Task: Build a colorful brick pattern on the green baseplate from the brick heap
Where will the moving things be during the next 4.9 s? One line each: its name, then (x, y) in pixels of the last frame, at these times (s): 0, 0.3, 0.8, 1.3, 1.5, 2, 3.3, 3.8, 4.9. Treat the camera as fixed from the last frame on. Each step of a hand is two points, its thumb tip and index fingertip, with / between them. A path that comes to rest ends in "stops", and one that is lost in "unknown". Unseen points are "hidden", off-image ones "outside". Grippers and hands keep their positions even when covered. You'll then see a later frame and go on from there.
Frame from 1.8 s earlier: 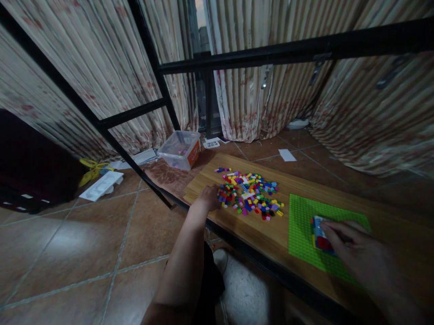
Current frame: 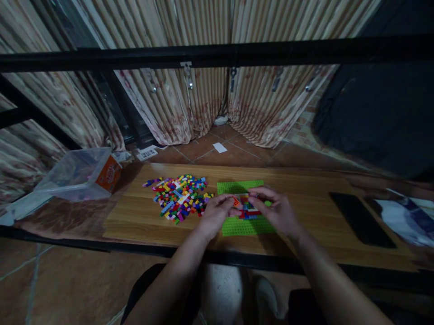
small orange brick: (236, 201) (244, 199) (257, 198) (253, 205) (253, 204) (256, 205) hidden hidden hidden
left hand: (237, 199)/(238, 199) (246, 198)/(245, 196) (239, 195)/(238, 192) (236, 197)/(235, 194) (235, 198)/(236, 195) (237, 199)/(236, 197) (236, 203)/(238, 200) (236, 204)/(238, 200) (238, 206)/(240, 203)
right hand: (251, 199)/(247, 194) (246, 205)/(243, 197) (257, 203)/(254, 199) (252, 208)/(251, 204) (252, 209)/(250, 203) (254, 205)/(251, 200) (255, 205)/(254, 194) stops

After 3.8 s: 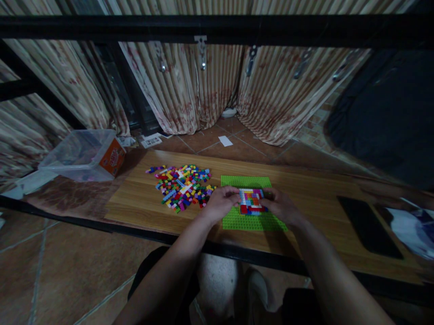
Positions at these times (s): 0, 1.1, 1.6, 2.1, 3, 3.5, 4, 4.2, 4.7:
left hand: (240, 198)/(242, 195) (241, 200)/(244, 198) (241, 201)/(245, 199) (240, 202)/(244, 198) (239, 203)/(242, 197) (240, 203)/(242, 196) (240, 203)/(242, 196) (243, 205)/(243, 197) (246, 214)/(243, 191)

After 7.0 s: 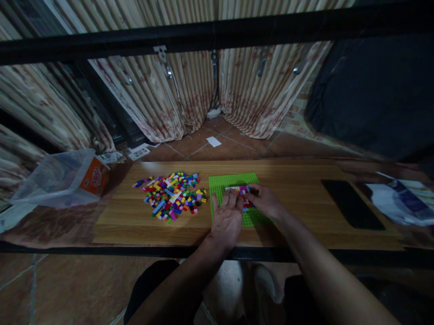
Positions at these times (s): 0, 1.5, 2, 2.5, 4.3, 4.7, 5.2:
green baseplate with brick pattern: (238, 200) (239, 200) (255, 180) (259, 178) (238, 199) stops
left hand: (237, 210)/(243, 198) (214, 204)/(217, 187) (213, 185)/(213, 176) (227, 187)/(203, 165) (160, 198)/(170, 190) (165, 199)/(175, 192) (178, 189)/(181, 187)
right hand: (245, 194)/(243, 189) (229, 203)/(238, 180) (261, 179)/(258, 166) (249, 190)/(244, 178) (230, 204)/(243, 188) (237, 192)/(246, 184) (258, 178)/(259, 174)

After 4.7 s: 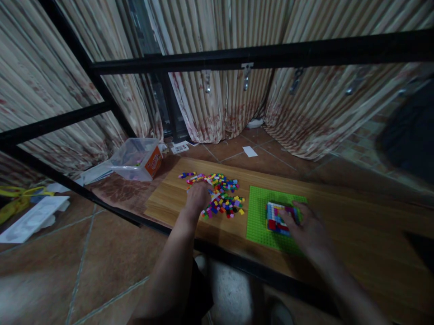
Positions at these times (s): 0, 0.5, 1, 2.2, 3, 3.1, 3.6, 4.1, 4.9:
long light blue brick: hidden hidden (270, 211) (286, 230) (288, 231) (287, 230) (287, 231) (284, 231) (284, 231)
left hand: (205, 194)/(214, 191) (221, 189)/(223, 188) (276, 214)/(273, 210) (285, 230)/(288, 231) (286, 230)/(286, 234) (286, 230)/(286, 234) (286, 232)/(287, 234) (264, 218)/(277, 208) (252, 203)/(257, 196)
right hand: (283, 209)/(291, 203) (313, 201)/(313, 197) (289, 220)/(282, 216) (301, 233)/(300, 236) (301, 233)/(300, 237) (301, 233)/(300, 237) (300, 233)/(300, 236) (299, 217)/(298, 228) (289, 222)/(294, 219)

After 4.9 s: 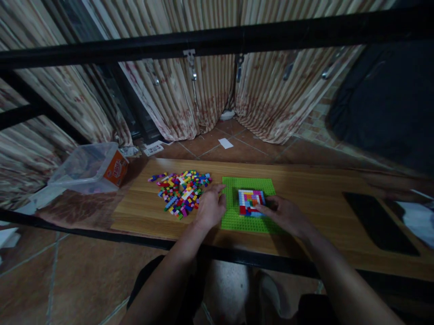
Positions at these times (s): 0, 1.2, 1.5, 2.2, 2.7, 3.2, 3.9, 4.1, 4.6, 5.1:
small yellow brick: hidden (218, 203) (218, 202) (241, 205) (249, 203) (246, 205) hidden hidden hidden hidden
left hand: (222, 194)/(227, 186) (213, 201)/(216, 205) (213, 202)/(217, 205) (242, 206)/(242, 209) (234, 199)/(235, 204) (236, 204)/(240, 207) (236, 205)/(240, 209) (239, 204)/(245, 207) (241, 208)/(249, 208) (241, 207)/(248, 210)
right hand: (258, 204)/(264, 200) (256, 205)/(261, 204) (256, 205)/(261, 204) (244, 207)/(236, 204) (251, 203)/(250, 203) (249, 205)/(248, 205) (253, 203)/(251, 201) stops

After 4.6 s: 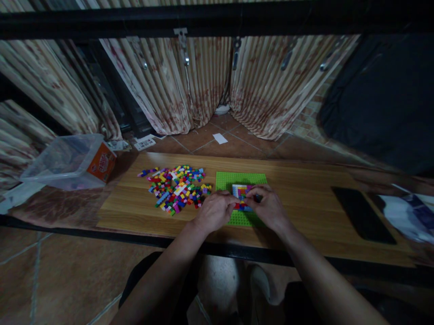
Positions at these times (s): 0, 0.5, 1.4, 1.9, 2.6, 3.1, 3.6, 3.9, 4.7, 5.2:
left hand: (235, 204)/(242, 205) (235, 204)/(241, 206) (206, 190)/(211, 187) (215, 190)/(217, 192) (240, 204)/(243, 205) (240, 205)/(242, 207) (234, 202)/(236, 198) (235, 203)/(234, 196) (239, 206)/(236, 195) (237, 205)/(238, 200)

